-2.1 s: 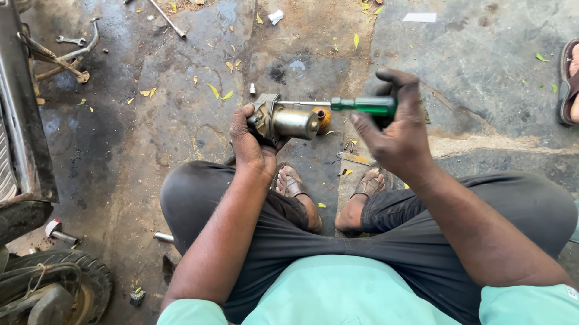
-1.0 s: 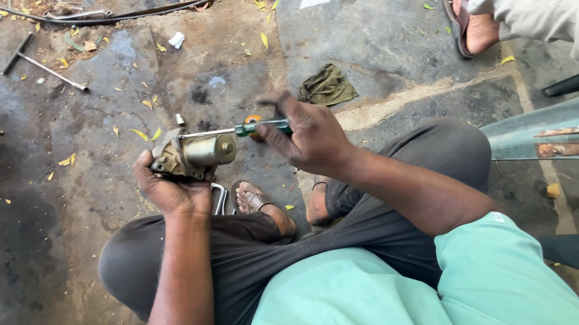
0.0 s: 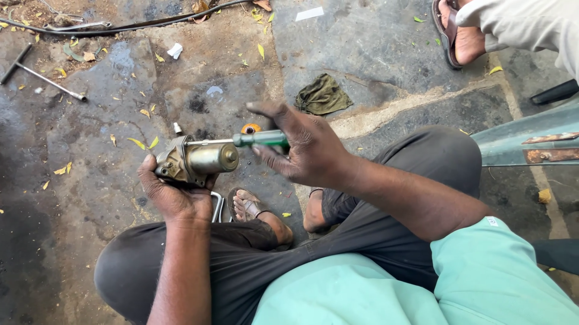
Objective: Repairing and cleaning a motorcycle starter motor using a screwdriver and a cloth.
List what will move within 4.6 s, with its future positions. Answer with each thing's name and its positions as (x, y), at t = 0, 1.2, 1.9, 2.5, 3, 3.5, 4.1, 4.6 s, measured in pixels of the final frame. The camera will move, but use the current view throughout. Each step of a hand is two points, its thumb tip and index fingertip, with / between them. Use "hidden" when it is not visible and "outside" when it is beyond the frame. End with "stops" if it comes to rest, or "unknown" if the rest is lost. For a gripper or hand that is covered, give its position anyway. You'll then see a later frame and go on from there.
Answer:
right hand: (259, 150)/(253, 107) (254, 152)/(248, 105) (252, 159)/(246, 103) (251, 158)/(251, 99) (251, 151)/(254, 103) (249, 162)/(249, 106) (250, 163)/(245, 108) (253, 157)/(251, 102)

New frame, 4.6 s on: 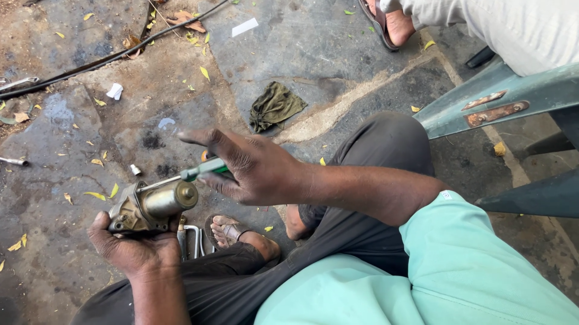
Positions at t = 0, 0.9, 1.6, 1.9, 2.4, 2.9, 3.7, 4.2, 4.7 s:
starter motor housing: (130, 212) (128, 213) (128, 203) (143, 197) (155, 194) (205, 187) (168, 195) (172, 194) (171, 185)
cylindrical metal motor cover: (171, 199) (169, 199) (172, 189) (182, 180) (192, 183) (238, 193) (209, 188) (210, 184) (218, 187)
green-handled screwdriver: (197, 172) (197, 171) (200, 159) (205, 158) (232, 137) (233, 165) (253, 134) (262, 153) (232, 171)
left hand: (99, 218)/(124, 189) (97, 219)/(123, 189) (93, 208)/(124, 175) (104, 204)/(135, 176) (117, 201)/(147, 177) (190, 180)/(201, 177) (142, 196)/(163, 182) (143, 193)/(161, 180) (163, 192)/(166, 176)
right hand: (204, 185)/(186, 132) (200, 184)/(194, 126) (208, 178)/(190, 127) (213, 164)/(204, 127) (239, 139)/(232, 117) (223, 180)/(236, 168) (248, 147)/(256, 138) (220, 157)/(233, 158) (227, 210)/(228, 185)

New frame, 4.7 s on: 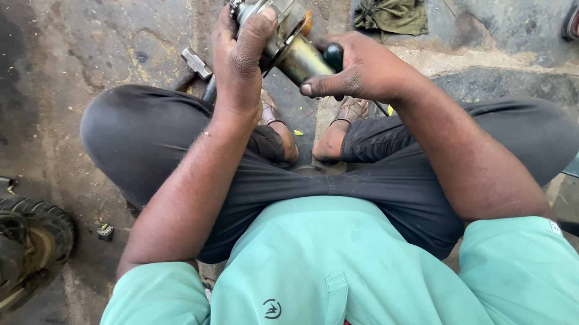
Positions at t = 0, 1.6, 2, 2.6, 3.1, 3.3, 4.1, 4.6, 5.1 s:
starter motor housing: (270, 22) (231, 28) (151, 34) (226, 19) (262, 23) (261, 27) (285, 33) (288, 47) (290, 43)
cylindrical metal motor cover: (305, 63) (299, 80) (294, 55) (389, 34) (361, 40) (369, 29) stops
green-handled screwdriver: (335, 56) (351, 64) (358, 46) (378, 37) (385, 33) outside (368, 25) (373, 43) (375, 51)
copper-wound motor armature: hidden (279, 45) (275, 49) (269, 55) (304, 69) (310, 63) (331, 14) (330, 34) (331, 42)
left hand: (265, 24)/(264, 5) (154, 4)/outside (56, 22)/outside outside outside/(264, 2) outside/(263, 7) outside/(294, 38) (269, 16)/(296, 41) (269, 18)/(286, 29)
right hand: (305, 96)/(313, 69) (325, 108)/(329, 69) (328, 85)/(326, 50) (382, 50)/(393, 44) (381, 44)/(384, 29) (385, 14)/(385, 1) (334, 39)/(346, 26) (333, 61)/(350, 31) (339, 82)/(353, 19)

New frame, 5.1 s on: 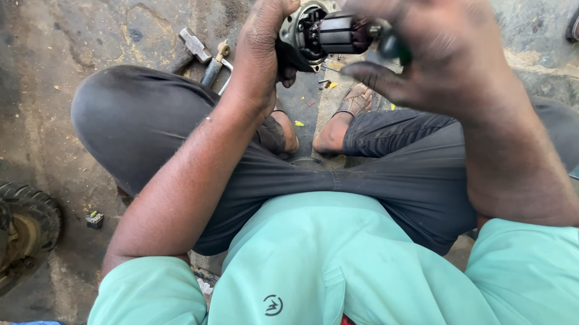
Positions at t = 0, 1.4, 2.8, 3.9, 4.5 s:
starter motor housing: (303, 32) (234, 10) (325, 30) (307, 10) (314, 36)
green-handled screwdriver: (394, 47) (472, 0) (388, 61) (388, 61) hidden
copper-wound motor armature: (342, 33) hidden (375, 57) stops
left hand: (284, 2)/(299, 16) outside outside outside (312, 37)/outside
right hand: (355, 77)/(379, 10) (417, 20)/(425, 7) (350, 44)/(355, 35) (386, 22)/(384, 10) (345, 76)/(339, 59)

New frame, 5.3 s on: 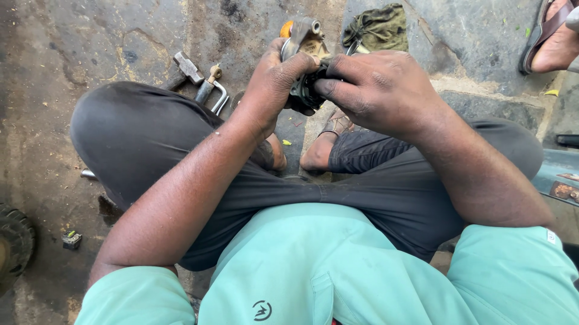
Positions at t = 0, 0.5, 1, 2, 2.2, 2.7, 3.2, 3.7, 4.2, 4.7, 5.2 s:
starter motor housing: (306, 59) (305, 55) (303, 47) (299, 45) (292, 42) (294, 42) (295, 45) (301, 48) (300, 46) (295, 47) (291, 55)
left hand: (309, 58)/(304, 45) (299, 50)/(294, 35) (310, 58)/(288, 23) (309, 59)/(282, 20) (301, 52)/(276, 20) (303, 53)/(281, 20) (303, 55)/(283, 25) (317, 68)/(291, 20) (320, 70)/(283, 10) (310, 67)/(279, 21) (296, 54)/(281, 25)
right hand: (331, 92)/(321, 86) (317, 103)/(317, 91) (327, 72)/(334, 63) (314, 81)/(314, 69) (322, 80)/(313, 59) (318, 89)/(318, 57) (325, 81)/(316, 77) (314, 78)/(322, 82) (310, 77)/(321, 81) (318, 80)/(318, 76) (307, 105)/(309, 75)

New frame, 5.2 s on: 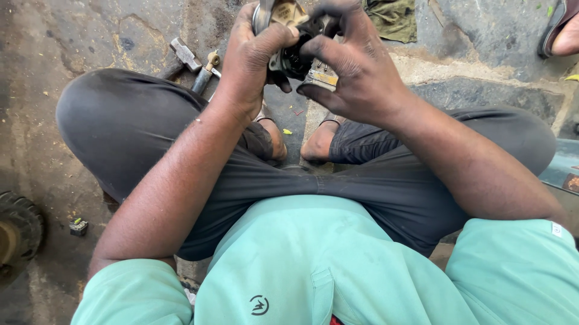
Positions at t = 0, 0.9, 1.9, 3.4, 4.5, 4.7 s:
starter motor housing: (288, 38) (296, 28) (301, 26) (302, 31) (305, 15) (296, 14)
left hand: (292, 37)/(277, 6) (296, 54)/(281, 10) (302, 59)/outside (307, 65)/outside (312, 53)/outside (300, 49)/outside
right hand: (305, 91)/(307, 59) (296, 69)/(317, 49) (301, 81)/(319, 39) (322, 56)/(330, 49) (355, 19)/(329, 28) (341, 33)/(350, 20)

